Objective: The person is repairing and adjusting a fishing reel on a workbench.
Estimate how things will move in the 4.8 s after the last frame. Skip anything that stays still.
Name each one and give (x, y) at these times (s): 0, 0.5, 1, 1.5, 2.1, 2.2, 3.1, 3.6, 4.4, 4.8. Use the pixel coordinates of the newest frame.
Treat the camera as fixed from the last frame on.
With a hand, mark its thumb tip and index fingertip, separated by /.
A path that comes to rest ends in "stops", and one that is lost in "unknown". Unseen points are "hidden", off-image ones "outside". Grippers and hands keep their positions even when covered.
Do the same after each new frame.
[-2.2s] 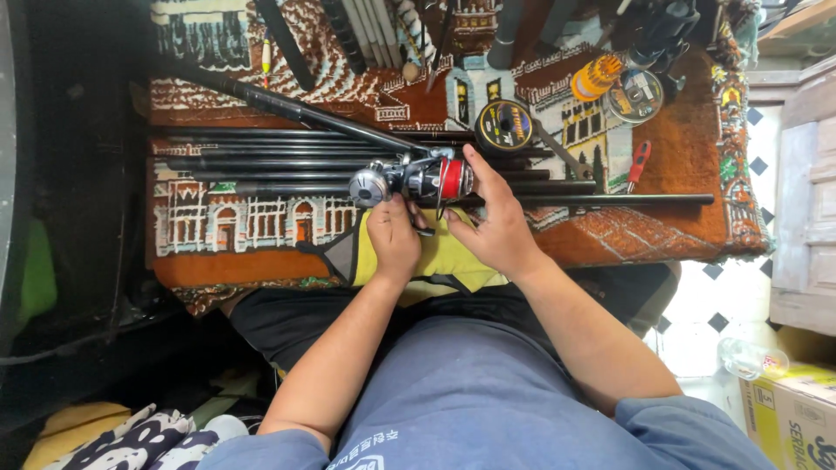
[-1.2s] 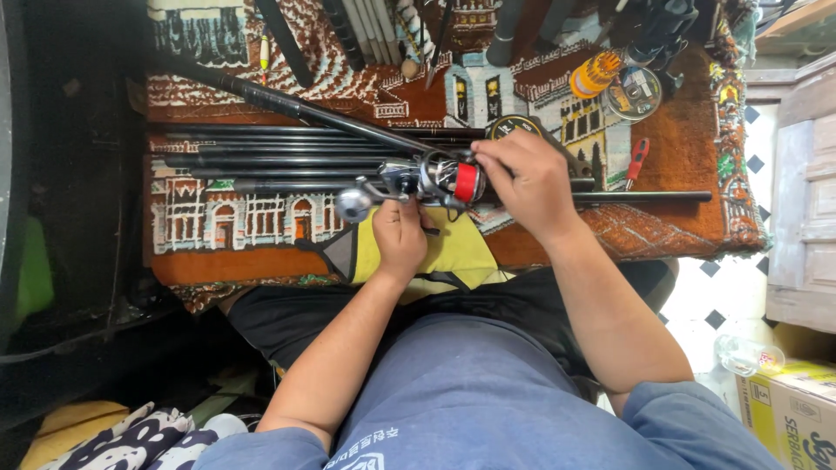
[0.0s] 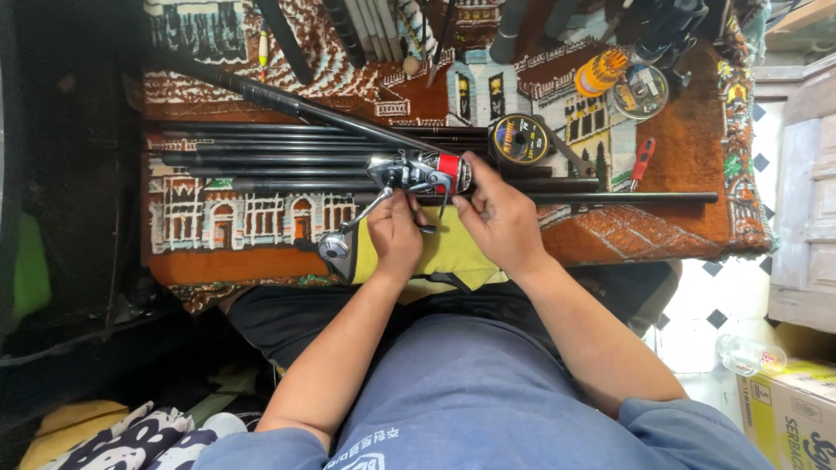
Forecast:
right hand: (460, 199)/(466, 158) (452, 203)/(452, 195) (470, 175)/(464, 166) (449, 218)/(458, 206) (459, 196)/(459, 190) (443, 222)/(446, 207) (442, 202)/(439, 181) (467, 143)/(465, 137) (473, 147)/(470, 139) (451, 200)/(475, 211)

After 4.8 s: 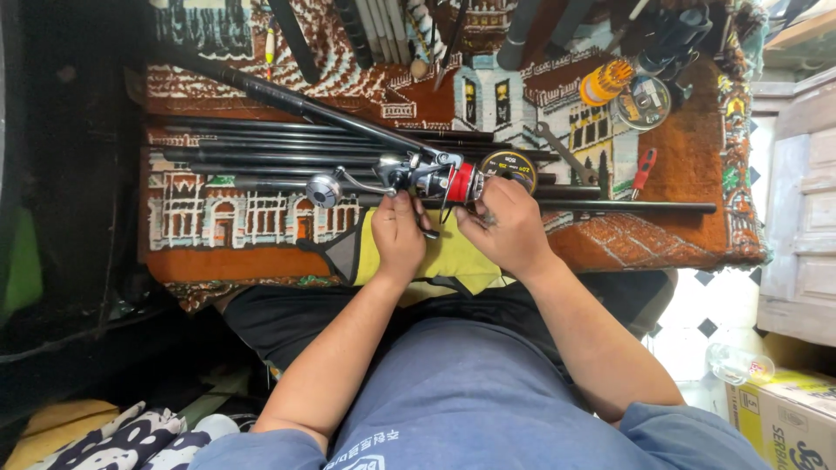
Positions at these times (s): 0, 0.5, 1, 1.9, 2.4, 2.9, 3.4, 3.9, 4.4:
black fishing line spool with gold-rimmed label: (507, 171) (501, 154) (494, 133) (510, 148) stops
right hand: (457, 204)/(481, 216) (480, 186)/(486, 189) (477, 145)/(482, 154) (442, 217)/(478, 153) (465, 202)/(480, 169) (462, 203)/(462, 191) (472, 183)/(476, 188) (483, 175)/(490, 165) (462, 206)/(475, 212)

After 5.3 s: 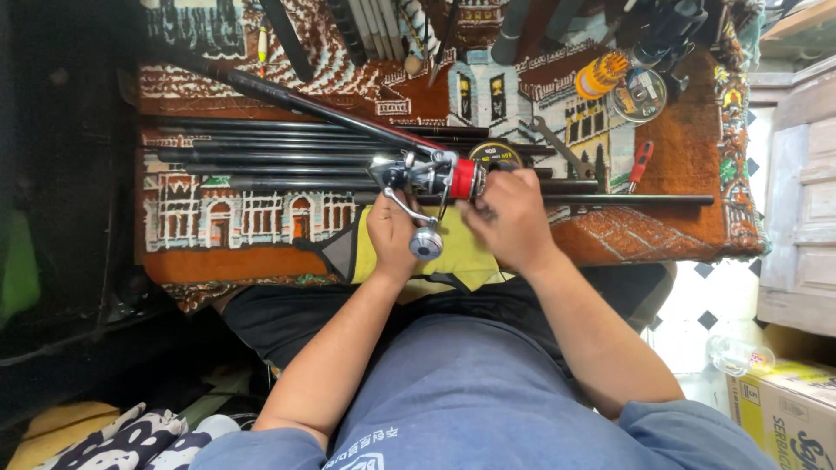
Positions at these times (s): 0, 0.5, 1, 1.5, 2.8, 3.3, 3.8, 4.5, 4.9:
silver spinning reel with red line: (427, 175) (421, 173) (415, 169) (429, 174) (427, 172) (411, 164) (408, 163) (415, 160) (418, 167)
left hand: (395, 190)/(415, 215) (394, 190)/(408, 216) (391, 190)/(405, 215) (395, 192)/(414, 215) (393, 187)/(416, 210) (380, 185)/(407, 204) (375, 183)/(406, 201) (390, 179)/(412, 199) (390, 185)/(413, 208)
right hand: (455, 203)/(477, 207) (477, 176)/(482, 186) (445, 204)/(458, 192) (466, 151)/(468, 142) (464, 139)/(465, 134) (459, 164)/(447, 139) (455, 178)/(456, 169) (446, 148)/(453, 143) (457, 152)/(451, 156)

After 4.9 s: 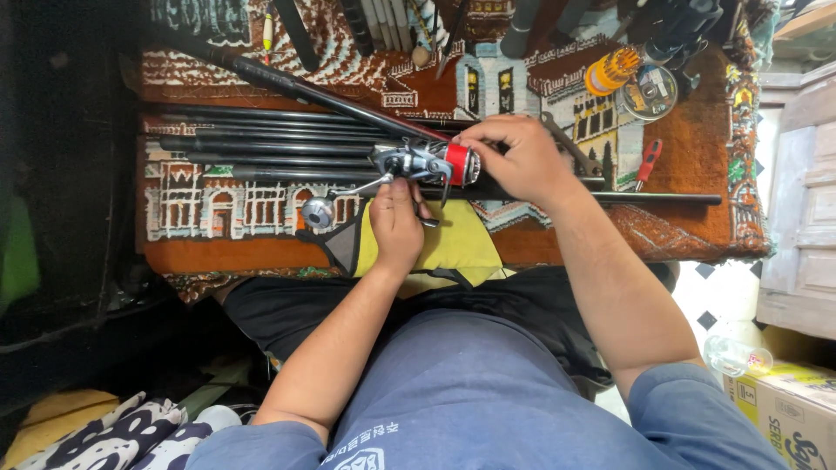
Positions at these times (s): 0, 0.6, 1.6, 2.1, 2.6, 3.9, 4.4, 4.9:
silver spinning reel with red line: (425, 161) (411, 156) (400, 149) (411, 153) (411, 156) (423, 161) (419, 164) (415, 159)
black fishing line spool with gold-rimmed label: (494, 187) (494, 187) (494, 202) (519, 109) (468, 115) stops
left hand: (396, 178)/(418, 202) (382, 177)/(411, 197) (373, 174)/(403, 193) (385, 178)/(412, 199) (382, 178)/(408, 198) (399, 180)/(419, 201) (398, 183)/(419, 204) (386, 177)/(410, 202)
right hand: (464, 145)/(458, 149) (447, 197)/(457, 192) (482, 218)/(472, 189) (499, 132)/(499, 84) (436, 218)/(470, 132) (462, 184)/(467, 173) (455, 191)/(460, 184) (444, 204)/(446, 192)

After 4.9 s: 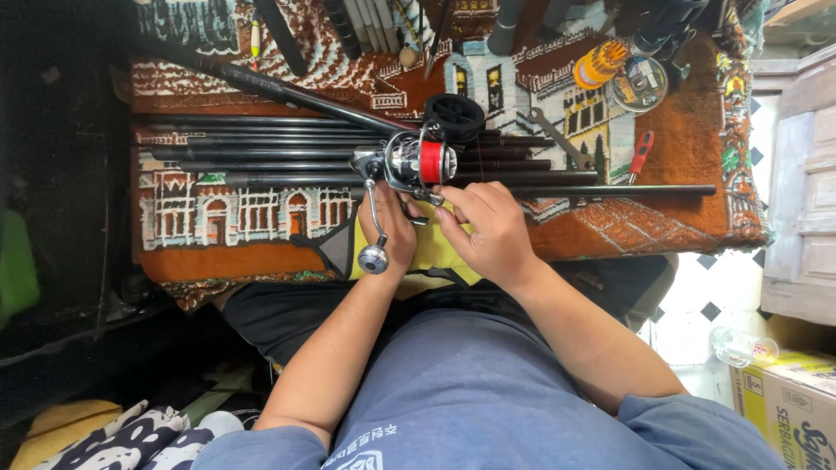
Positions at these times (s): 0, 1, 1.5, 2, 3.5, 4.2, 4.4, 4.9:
silver spinning reel with red line: (406, 161) (409, 165) (417, 165) (419, 172) (399, 165) (407, 170) stops
black fishing line spool with gold-rimmed label: (455, 117) (455, 117) (455, 117) (455, 117) (489, 162) (519, 104) (515, 95) (490, 97)
left hand: (379, 179)/(404, 203) (384, 184)/(404, 207) (389, 186)/(410, 208) (391, 189)/(410, 214) (371, 185)/(405, 206) (387, 187)/(409, 211) stops
right hand: (436, 205)/(437, 193) (439, 212)/(444, 199) (452, 189)/(459, 179) (465, 163)/(458, 131) (461, 176)/(483, 133) (492, 122)/(526, 76) (498, 113)/(514, 76) (480, 145)/(470, 112)

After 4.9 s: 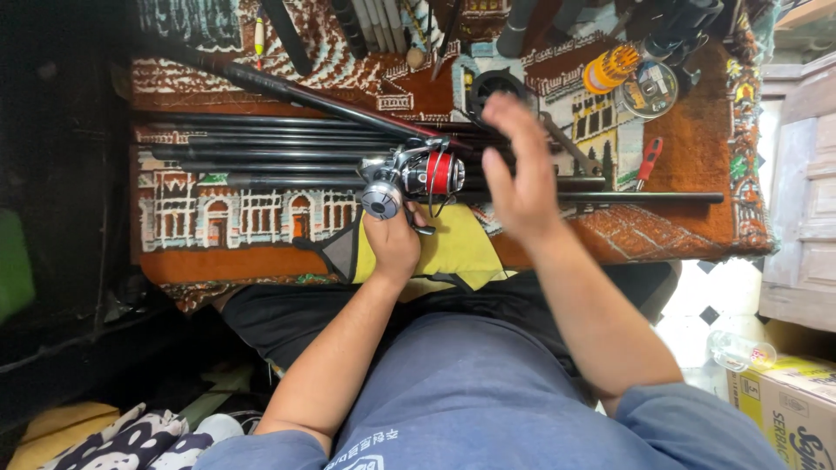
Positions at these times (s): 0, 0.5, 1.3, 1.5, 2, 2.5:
silver spinning reel with red line: (414, 172) (413, 166) (429, 173) (431, 173) (427, 170) (427, 167)
right hand: (486, 146)/(478, 113) (437, 215)/(442, 162) (473, 157)/(474, 174) (493, 133)/(493, 153) (469, 190)/(461, 153) (471, 181)/(474, 156)

